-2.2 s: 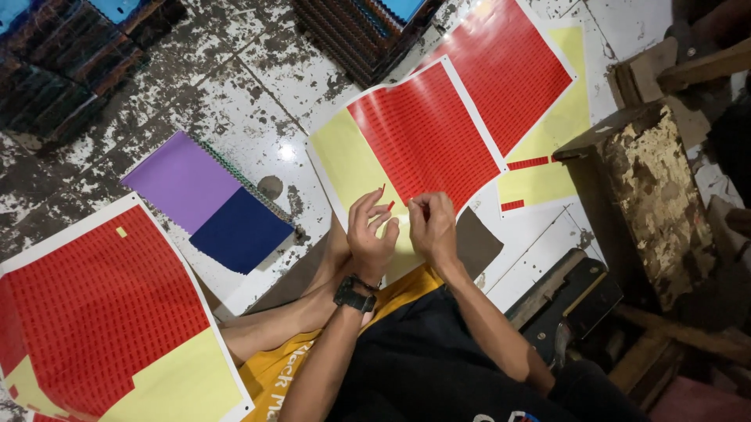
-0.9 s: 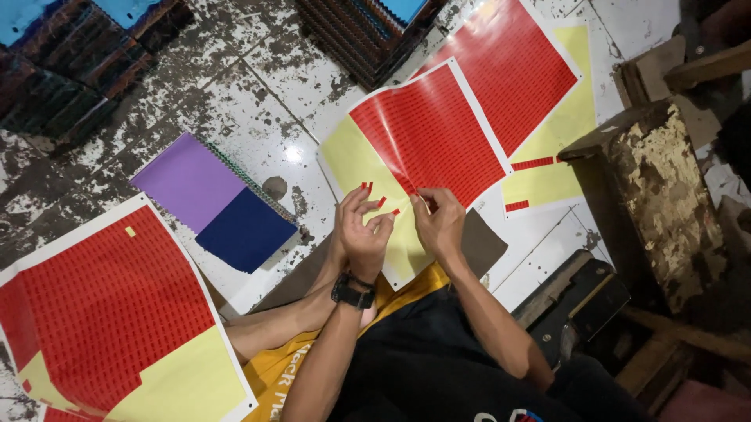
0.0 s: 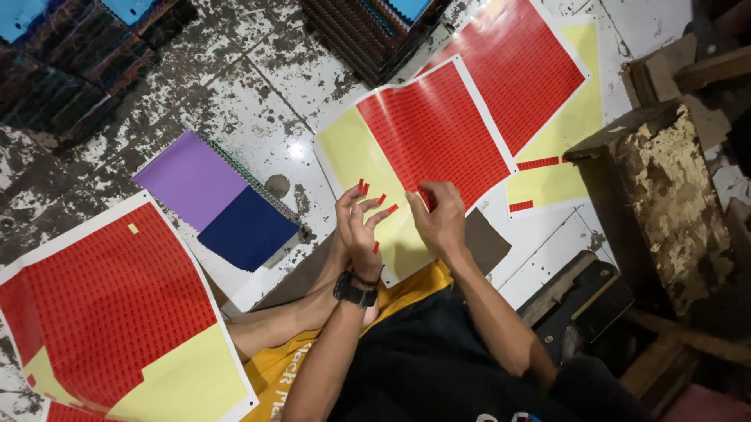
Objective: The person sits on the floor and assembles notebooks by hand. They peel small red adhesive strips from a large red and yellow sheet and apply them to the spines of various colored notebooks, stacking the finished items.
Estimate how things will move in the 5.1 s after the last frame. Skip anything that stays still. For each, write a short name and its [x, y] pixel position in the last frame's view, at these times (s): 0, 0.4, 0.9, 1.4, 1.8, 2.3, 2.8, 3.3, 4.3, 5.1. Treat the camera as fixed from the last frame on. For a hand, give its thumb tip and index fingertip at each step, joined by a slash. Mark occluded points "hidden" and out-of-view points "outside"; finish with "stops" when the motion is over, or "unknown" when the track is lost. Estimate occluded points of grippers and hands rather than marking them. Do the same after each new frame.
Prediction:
small red sticker: [393, 207] [393, 208] [385, 204] [383, 206] [377, 194] [298, 214] [187, 243] [161, 190] [166, 181] [162, 178]
small red sticker: [381, 198] [381, 199] [374, 195] [372, 199] [362, 189] hidden hidden hidden hidden hidden
small red sticker: [365, 189] [364, 190] [356, 187] [354, 191] [343, 182] hidden hidden hidden hidden hidden
small red sticker: [360, 183] [360, 185] [348, 183] [347, 185] [333, 177] hidden hidden hidden hidden hidden
small red sticker: hidden hidden [364, 242] [359, 245] [346, 236] hidden hidden hidden hidden hidden
small red sticker: [375, 247] [373, 247] [370, 252] [367, 255] [355, 245] hidden hidden hidden hidden hidden
left hand: [356, 206]/[357, 187] [354, 208]/[356, 190] [335, 207]/[345, 187] [334, 210]/[344, 191] [318, 203]/[329, 182] [203, 231]/[240, 211] [144, 252]/[186, 239] [162, 220]/[155, 207] [167, 207]/[159, 196] [147, 222]/[124, 197]
right hand: [408, 195]/[420, 187] [410, 198]/[412, 198] [400, 215]/[409, 202] [407, 188]/[411, 190] [364, 258]/[368, 248] [266, 204]/[262, 194] [194, 240]/[189, 240] [166, 190]/[169, 188] [176, 178]/[179, 182] [171, 165]/[181, 166]

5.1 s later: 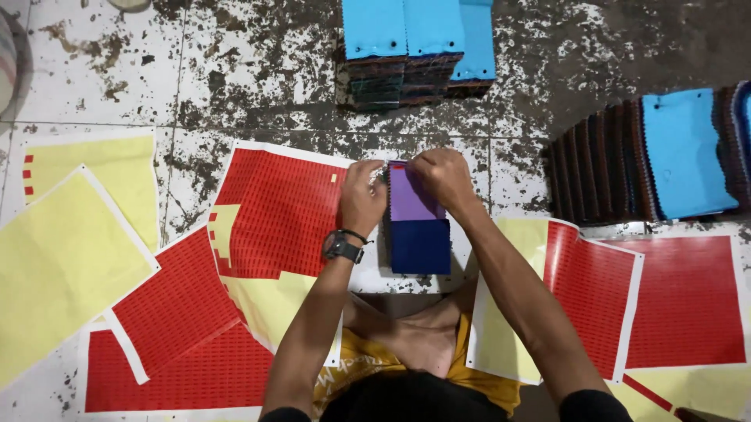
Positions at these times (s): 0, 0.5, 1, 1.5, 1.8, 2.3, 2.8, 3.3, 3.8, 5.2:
left hand: [376, 185]/[384, 163] [383, 183]/[389, 153] [391, 191]/[396, 152] [383, 181]/[395, 171] [388, 180]/[396, 173] [369, 173]/[375, 150] [388, 175]/[395, 153] [383, 178]/[397, 168] [363, 177]/[376, 158] [384, 173]/[390, 153]
right hand: [411, 164]/[414, 169] [410, 178]/[406, 171] [410, 178]/[407, 177] [407, 175]/[405, 176] [413, 170]/[411, 152] [414, 177]/[421, 185] [409, 180]/[408, 180] [405, 171]/[403, 173] [413, 164]/[417, 173] [404, 182]/[403, 180]

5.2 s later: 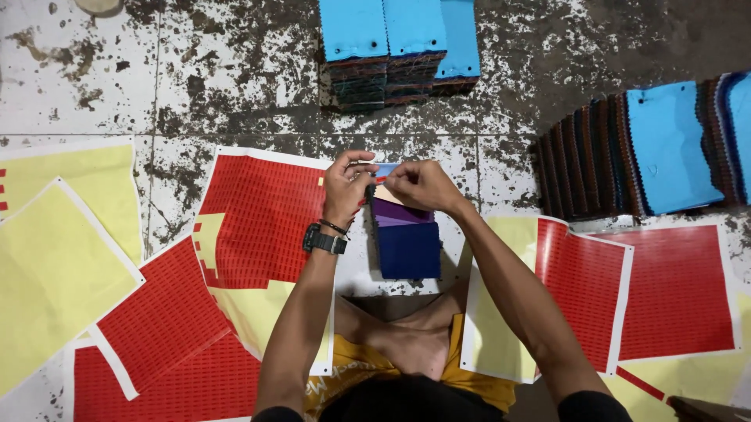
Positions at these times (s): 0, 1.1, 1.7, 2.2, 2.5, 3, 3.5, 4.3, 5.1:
small red sticker: hidden hidden [378, 195] [386, 176] [385, 170] [383, 172] hidden hidden hidden
left hand: [367, 177]/[373, 157] [367, 189]/[382, 175] [377, 155]/[380, 152] [355, 166]/[356, 156] [370, 180]/[381, 173] [366, 186]/[376, 176] [375, 154]/[382, 149] [366, 180]/[378, 177] [354, 180]/[366, 170]
right hand: [389, 185]/[388, 183] [400, 172]/[396, 162] [385, 193]/[381, 189] [395, 180]/[393, 179] [394, 175]/[393, 176] [400, 169]/[400, 169] [388, 200]/[386, 196] [394, 179]/[393, 182] [409, 165]/[406, 172]

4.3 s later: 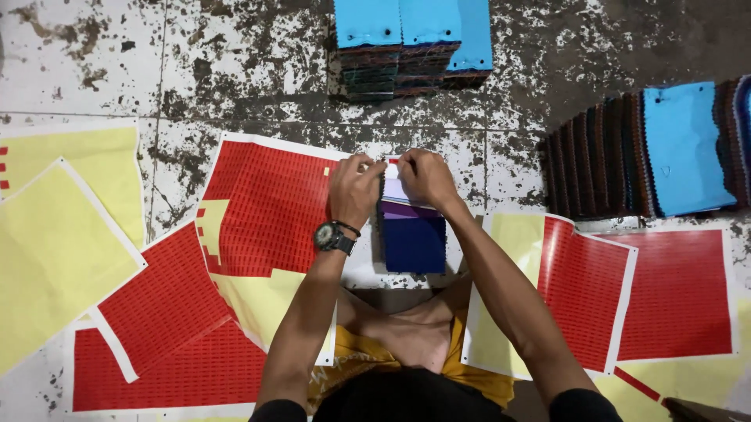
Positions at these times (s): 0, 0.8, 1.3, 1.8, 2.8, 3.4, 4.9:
small red sticker: hidden hidden [380, 195] [392, 176] [396, 164] hidden hidden
left hand: [372, 171]/[384, 168] [360, 171]/[373, 160] [386, 133]/[400, 128] [358, 135]/[365, 126] [374, 177]/[385, 167] [385, 171]/[398, 174] [394, 181]/[405, 173]
right hand: [400, 171]/[399, 174] [416, 158]/[413, 165] [397, 195]/[391, 189] [403, 184]/[400, 182] [412, 163]/[411, 160] [419, 208]/[420, 196] [411, 277]/[412, 252]

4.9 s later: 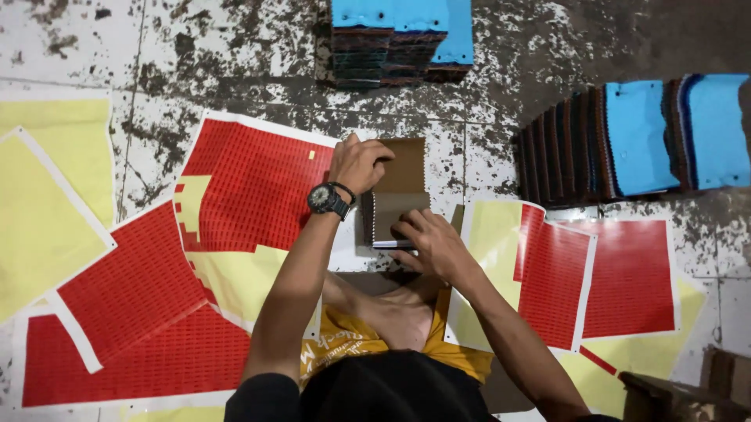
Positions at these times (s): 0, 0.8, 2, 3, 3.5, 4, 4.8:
left hand: [379, 163]/[390, 157] [499, 290]/[507, 273] [502, 280]/[504, 252] [510, 279]/[504, 241] [494, 274]/[502, 241] [509, 269]/[506, 237] [491, 234]/[489, 218]
right hand: [396, 254]/[397, 230] [514, 284]/[522, 283] [510, 276]/[516, 279] [510, 295]/[515, 282] [511, 268]/[515, 271] [513, 269]/[522, 267] [503, 265]/[522, 262]

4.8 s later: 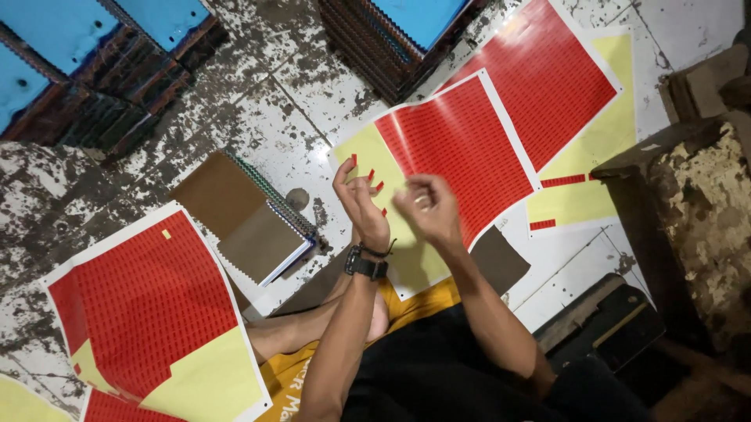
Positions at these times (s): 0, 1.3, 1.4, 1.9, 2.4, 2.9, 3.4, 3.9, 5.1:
small red sticker: hidden hidden hidden [365, 181] [322, 182] [184, 237] [189, 193] [191, 193] hidden
small red sticker: [379, 186] [371, 190] [370, 189] [357, 171] [313, 168] hidden hidden hidden [186, 207]
left hand: [359, 179]/[350, 162] [338, 185]/[338, 170] [337, 185]/[336, 170] [322, 184]/[327, 171] [275, 187]/[287, 168] [149, 240]/[187, 232] [189, 227]/[186, 217] [198, 221]/[191, 202] [190, 226]/[161, 194]
right hand: [394, 196]/[412, 176] [402, 171]/[408, 170] [403, 171]/[413, 164] [386, 200]/[392, 196] [350, 196]/[355, 184] [196, 236]/[190, 233] [199, 195]/[199, 192] [209, 193]/[209, 192] [194, 209]/[189, 203]

